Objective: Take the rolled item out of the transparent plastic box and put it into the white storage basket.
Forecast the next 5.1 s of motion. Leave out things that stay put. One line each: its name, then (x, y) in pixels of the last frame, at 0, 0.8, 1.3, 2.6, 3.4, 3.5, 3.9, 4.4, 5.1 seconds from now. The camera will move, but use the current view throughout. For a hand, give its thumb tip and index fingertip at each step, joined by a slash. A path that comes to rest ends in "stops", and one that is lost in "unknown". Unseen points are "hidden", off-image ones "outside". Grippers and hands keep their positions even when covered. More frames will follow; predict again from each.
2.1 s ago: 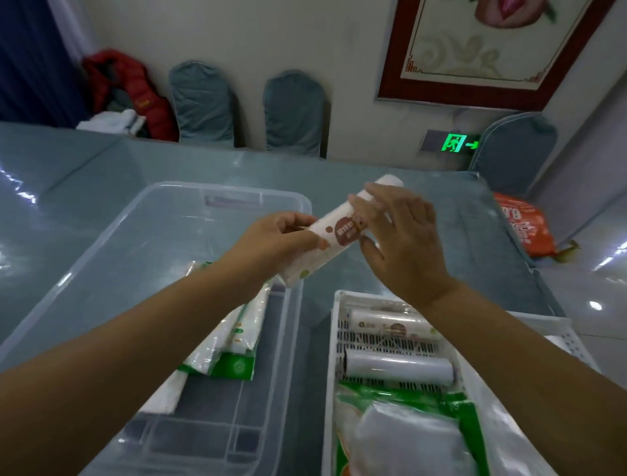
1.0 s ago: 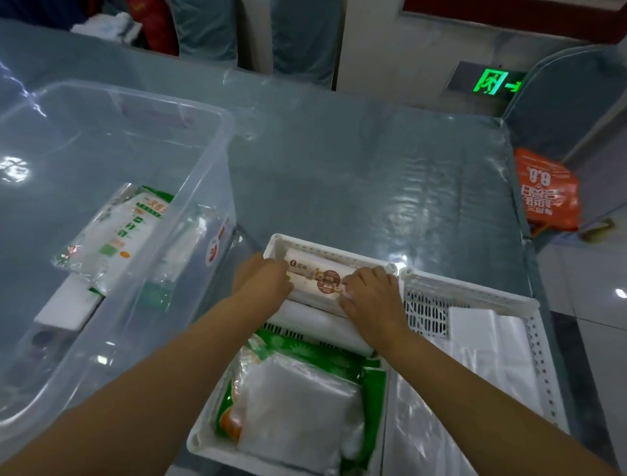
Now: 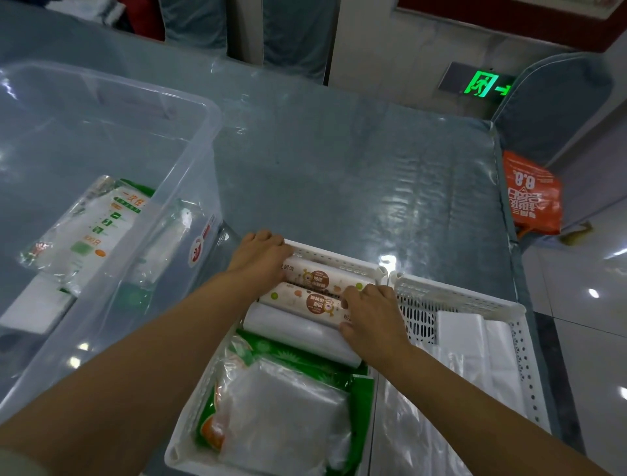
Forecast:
green disposable glove packet: (88, 231) (88, 231) (88, 231) (41, 184) (230, 163) (290, 223) (331, 285) (316, 290) (296, 356)
green packet with loose clear gloves on top: (284, 407) (284, 407) (284, 407) (284, 407) (284, 407) (284, 407) (284, 407) (294, 422) (295, 437)
left hand: (292, 271)/(293, 253) (298, 335)/(309, 279) (188, 244)/(216, 209) (6, 158)/(24, 166) (119, 110)/outside (219, 228)/(177, 112) (280, 402)/(285, 361) (273, 395)/(282, 358) (270, 415)/(283, 380)
right hand: (343, 322)/(343, 305) (348, 316)/(348, 300) (301, 265)/(293, 247) (90, 187)/(100, 173) (274, 189)/(284, 180) (328, 240)/(334, 234) (363, 304)/(372, 300) (344, 307)/(342, 299) (289, 369)/(294, 355)

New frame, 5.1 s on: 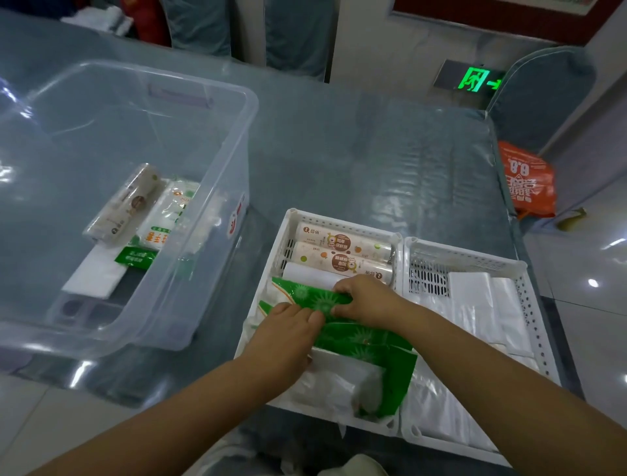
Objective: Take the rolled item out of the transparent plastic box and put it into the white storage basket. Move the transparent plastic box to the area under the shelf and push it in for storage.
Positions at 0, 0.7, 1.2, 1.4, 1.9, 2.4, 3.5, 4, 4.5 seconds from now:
transparent plastic box: (122, 206) (122, 206) (122, 206) (122, 206) (122, 206) (122, 206) (128, 215) (177, 208) (497, 396)
left hand: (314, 349)/(323, 321) (313, 339)/(318, 293) (306, 406)/(336, 335) (308, 404)/(339, 336) (323, 370)/(342, 303) (313, 270)/(319, 236) outside outside (395, 131)/(381, 15)
right hand: (327, 311)/(329, 303) (354, 286)/(346, 282) (359, 312)/(358, 308) (357, 307)/(358, 308) (368, 304)/(364, 297) (349, 262)/(343, 260) (180, 188)/(209, 165) (258, 220)/(296, 198) unknown

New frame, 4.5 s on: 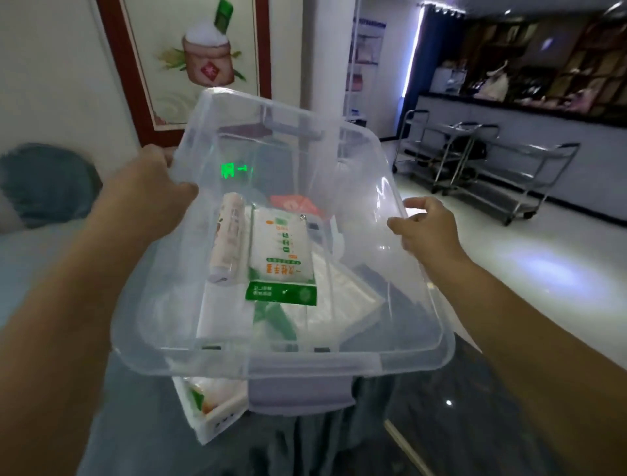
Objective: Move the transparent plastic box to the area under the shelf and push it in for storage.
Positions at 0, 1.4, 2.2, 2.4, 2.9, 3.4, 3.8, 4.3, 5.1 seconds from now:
transparent plastic box: (286, 250) (508, 242) (464, 207) (453, 191) (436, 173) (411, 159) (397, 146) (384, 137) (357, 126)
left hand: (195, 182)/(177, 164) (478, 199)/(469, 193) (447, 178)/(439, 175) (436, 166)/(428, 164) (423, 151)/(416, 150) (401, 139)/(396, 140) (386, 127)/(382, 127) (375, 120)/(372, 120) (348, 111)/(347, 110)
right hand: (388, 220)/(401, 204) (569, 217)/(576, 212) (501, 178)/(503, 178) (486, 164)/(488, 164) (461, 149)/(463, 149) (431, 137)/(432, 136) (413, 126)/(415, 124) (397, 120)/(398, 119) (368, 111)/(369, 111)

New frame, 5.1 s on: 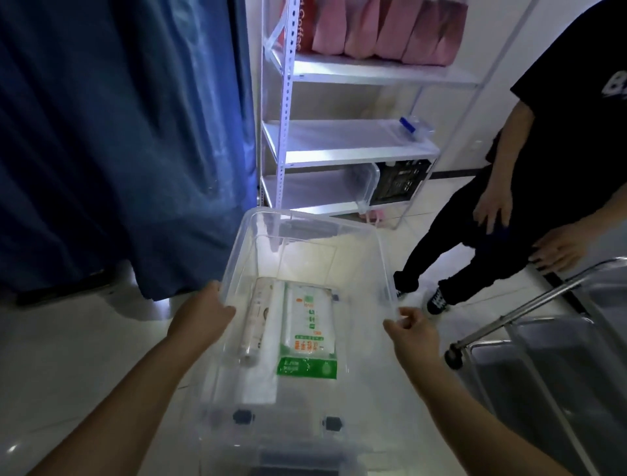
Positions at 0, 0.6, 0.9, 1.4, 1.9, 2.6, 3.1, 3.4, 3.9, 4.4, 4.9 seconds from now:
transparent plastic box: (309, 339) (323, 208) (330, 197) (336, 192) (330, 191) (323, 187) stops
clear plastic box lid: (362, 186) (362, 186) (362, 186) (362, 186) (362, 186) (362, 186) (366, 185) (356, 186) (348, 188) (321, 192) (320, 195)
left hand: (229, 307)/(221, 299) (278, 191)/(274, 187) (293, 182)/(289, 178) (301, 187)/(299, 186) (300, 188)/(298, 186) (301, 198)/(304, 199) (300, 191)/(300, 194) (303, 193)/(308, 190) (302, 194)/(297, 192) (295, 185)/(303, 188) (303, 192)/(303, 192)
right hand: (386, 321)/(396, 312) (370, 206)/(376, 205) (370, 199)/(375, 196) (366, 191)/(369, 187) (353, 185)/(355, 181) (347, 186)/(349, 186) (371, 171)/(379, 169) (359, 173)/(362, 176) (328, 182)/(336, 180) (300, 201)/(303, 190) (345, 188)/(358, 185)

